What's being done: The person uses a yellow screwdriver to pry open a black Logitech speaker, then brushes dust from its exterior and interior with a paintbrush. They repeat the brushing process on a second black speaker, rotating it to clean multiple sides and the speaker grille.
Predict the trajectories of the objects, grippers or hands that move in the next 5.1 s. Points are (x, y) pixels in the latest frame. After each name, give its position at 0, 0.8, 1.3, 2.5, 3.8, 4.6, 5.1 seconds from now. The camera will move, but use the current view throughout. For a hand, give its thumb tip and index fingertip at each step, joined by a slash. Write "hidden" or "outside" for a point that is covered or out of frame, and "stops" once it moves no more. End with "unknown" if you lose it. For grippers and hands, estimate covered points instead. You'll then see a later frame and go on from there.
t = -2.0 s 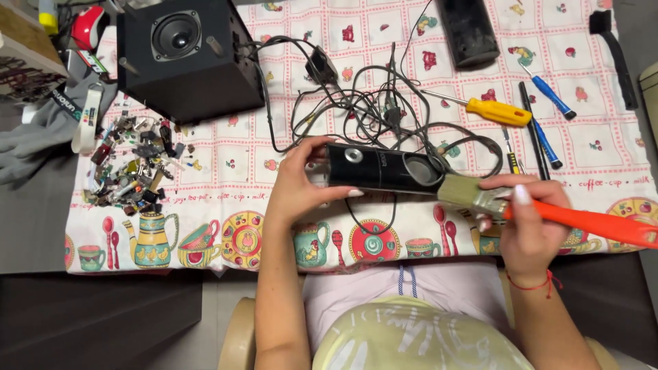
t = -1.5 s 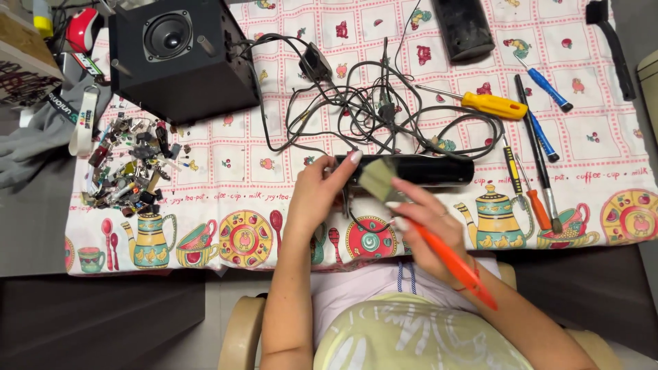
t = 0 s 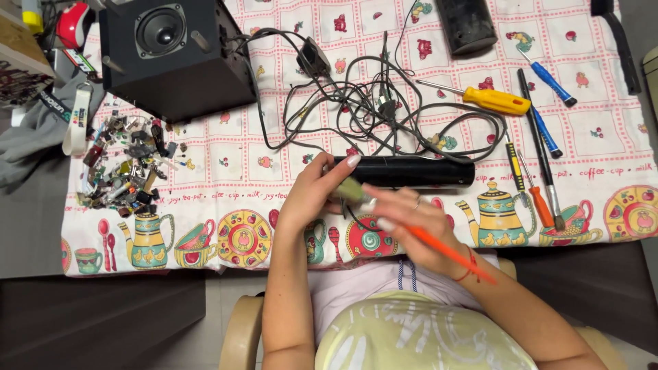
black speaker with silver knob: (403, 172) (401, 172) (394, 156) (393, 150) (417, 157) (342, 150) (238, 158)
orange-handled paintbrush: (416, 232) (400, 251) (409, 239) (465, 237) (397, 242) (513, 211) (519, 200)
tangled black cables: (380, 111) (380, 111) (380, 111) (380, 111) (380, 111) (365, 134) (329, 158)
left hand: (358, 159)/(343, 174) (349, 159)/(340, 172) (336, 146)/(352, 164) (328, 150)/(354, 182) (346, 161)/(353, 152) (276, 172)/(278, 151) (236, 211)/(176, 197)
right hand: (381, 226)/(365, 213) (376, 248)/(356, 240) (379, 232)/(362, 220) (437, 222)/(420, 209) (389, 240)/(370, 228) (501, 189)/(502, 177) (502, 181)/(502, 165)

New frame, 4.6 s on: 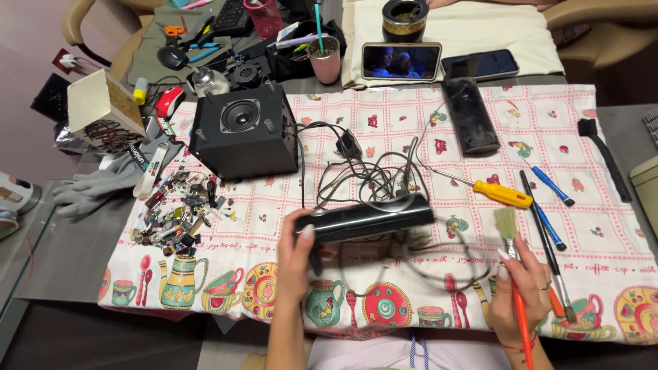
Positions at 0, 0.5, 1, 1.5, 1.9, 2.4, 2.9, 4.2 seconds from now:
black speaker with silver knob: (365, 219) (280, 215) (288, 223) (302, 213) (320, 202) (308, 187) stops
orange-handled paintbrush: (517, 291) (522, 282) (519, 276) (516, 279) (515, 281) (513, 281) (515, 280) (503, 141)
tangled black cables: (389, 206) (361, 219) (355, 218) (352, 220) (352, 220) (352, 220) (358, 204) (350, 205)
left hand: (310, 229)/(312, 213) (271, 259)/(226, 240) (296, 263)/(262, 250) (309, 256)/(281, 232) (321, 255)/(319, 230) (292, 230)/(291, 204) (389, 288)/(377, 235) (369, 279)/(345, 235)
right hand: (505, 269)/(506, 259) (506, 263)/(506, 248) (502, 257)/(504, 243) (497, 256)/(496, 241) (497, 257)/(495, 242) (496, 259)/(495, 244) (496, 259)/(496, 244) (466, 154)/(511, 150)

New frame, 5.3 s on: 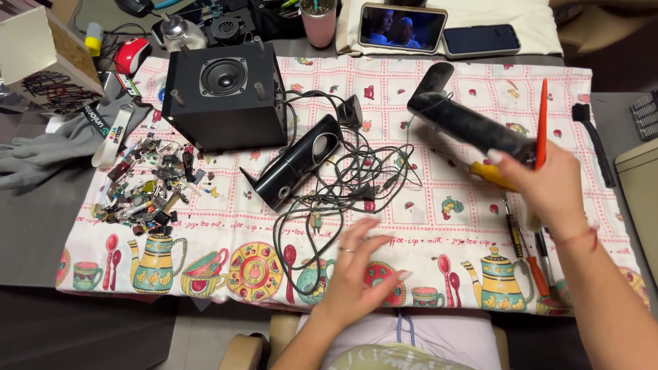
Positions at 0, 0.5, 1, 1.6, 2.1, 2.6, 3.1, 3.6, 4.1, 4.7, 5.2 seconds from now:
dusty black speaker: (473, 125) (465, 221) (439, 215) (431, 210) (425, 208) (425, 207) (424, 208) (430, 209) stops
orange-handled paintbrush: (541, 149) (506, 267) (455, 273) (567, 232) (505, 225) (478, 304) (460, 247) (508, 251) (487, 289) (483, 232) (494, 277)
left hand: (405, 274)/(391, 240) (426, 270)/(436, 255) (402, 269)/(402, 232) (450, 277)/(401, 221) (432, 267)/(396, 220) (425, 273)/(394, 224) (433, 266)/(391, 221) (414, 265)/(403, 230) (398, 267)/(410, 229) (407, 261)/(417, 233) (401, 267)/(399, 226)
right hand: (495, 155)/(514, 163) (463, 277)/(519, 248) (427, 294)/(459, 247) (533, 217)/(516, 207) (473, 211)/(467, 199) (447, 289)/(444, 277) (439, 236)/(438, 221) (479, 232)/(475, 232) (448, 282)/(432, 278) (461, 228)/(444, 209) (456, 278)/(439, 265)

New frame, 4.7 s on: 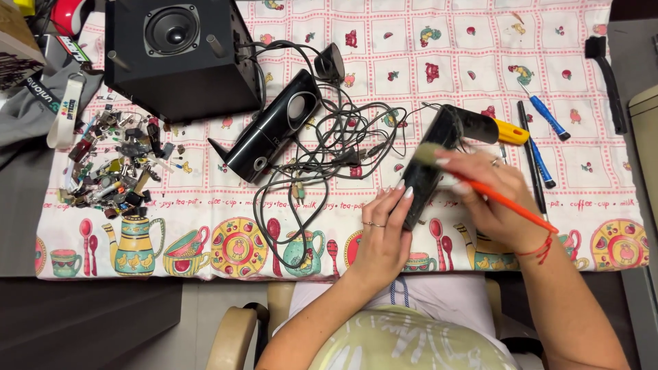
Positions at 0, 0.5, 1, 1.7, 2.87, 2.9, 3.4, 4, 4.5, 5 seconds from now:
dusty black speaker: (430, 164) (426, 166) (430, 166) (417, 162) (413, 163) (414, 166) (434, 172) (443, 168) (436, 167) (396, 177)
orange-handled paintbrush: (483, 189) (493, 236) (451, 268) (476, 227) (495, 238) (508, 237) (511, 284) (526, 307) (465, 317) (518, 281)
left hand: (401, 222)/(411, 193) (396, 228)/(391, 187) (403, 223)/(386, 185) (399, 220)/(373, 179) (400, 221)/(376, 180) (401, 220)/(376, 181) (437, 219)/(410, 212) (450, 231)/(414, 208) (440, 232)/(413, 209) (384, 232)/(352, 196)
right hand: (458, 186)/(440, 166) (452, 239)/(435, 225) (422, 269)/(402, 248) (442, 220)/(435, 201) (465, 233)/(451, 218) (478, 228)/(462, 214) (489, 305)/(499, 266) (482, 287)/(464, 260) (426, 307)/(433, 274) (488, 259)/(480, 233)

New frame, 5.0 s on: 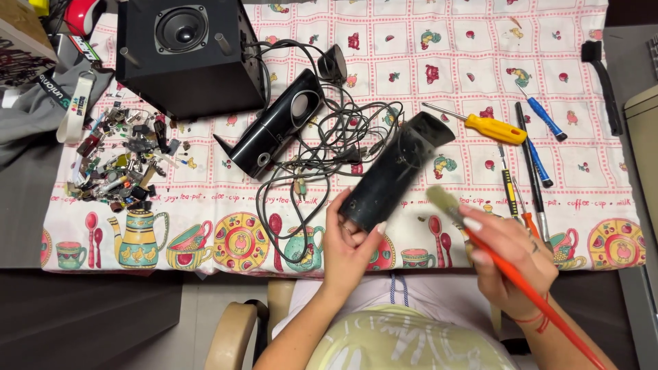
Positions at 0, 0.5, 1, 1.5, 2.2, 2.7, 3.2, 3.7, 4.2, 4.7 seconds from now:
dusty black speaker: (393, 175) (409, 190) (413, 187) (413, 186) (410, 189) (407, 174) stops
orange-handled paintbrush: (509, 272) (527, 226) (487, 168) (496, 202) (479, 172) (532, 212) (501, 198) (482, 201) (506, 195) (468, 239)
left hand: (380, 228)/(350, 193) (391, 234)/(364, 201) (401, 228)/(387, 195) (402, 230)/(384, 193) (400, 231)/(380, 193) (397, 223)/(379, 188) (396, 216)/(375, 183) stops
right hand: (480, 251)/(472, 226) (495, 208)/(510, 199) (460, 152)/(478, 149) (476, 191)/(492, 192) (453, 157)/(465, 157) (505, 206)/(516, 204) (478, 189)/(483, 185) (460, 192)/(466, 194) (483, 183)/(485, 182) (434, 226)/(440, 219)

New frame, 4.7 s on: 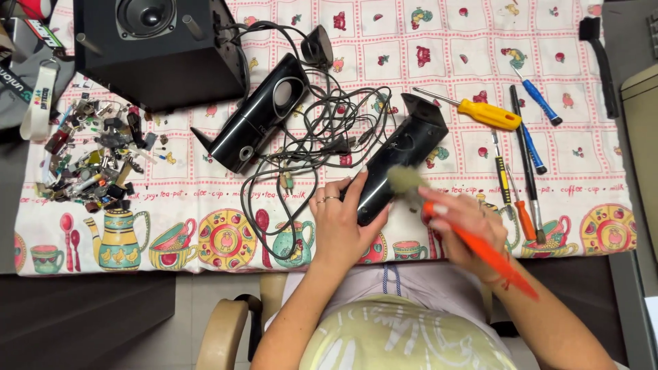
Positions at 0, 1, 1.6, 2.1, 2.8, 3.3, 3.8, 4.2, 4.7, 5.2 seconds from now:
dusty black speaker: (399, 161) (397, 163) (398, 168) (395, 166) (360, 175) (363, 189) (395, 208) (392, 243) (398, 256) (388, 228)
orange-handled paintbrush: (463, 233) (465, 198) (430, 225) (476, 250) (567, 258) (490, 202) (475, 171) (476, 227) (461, 165) (473, 252)
left hand: (388, 209)/(364, 173) (387, 212)/(366, 177) (405, 231)/(346, 172) (397, 221)/(330, 171) (355, 183)/(304, 130) (377, 186)/(339, 147) (422, 226)/(396, 186) (418, 272)/(394, 225) (419, 264)/(406, 242) (400, 248)/(361, 214)
right hand: (427, 220)/(434, 213) (443, 186)/(443, 180) (413, 214)/(412, 202) (445, 248)/(447, 240) (563, 255)/(579, 246) (465, 200)/(457, 206) (443, 172)/(438, 178) (447, 227)/(445, 231) (438, 167)/(433, 170) (447, 246)/(448, 252)

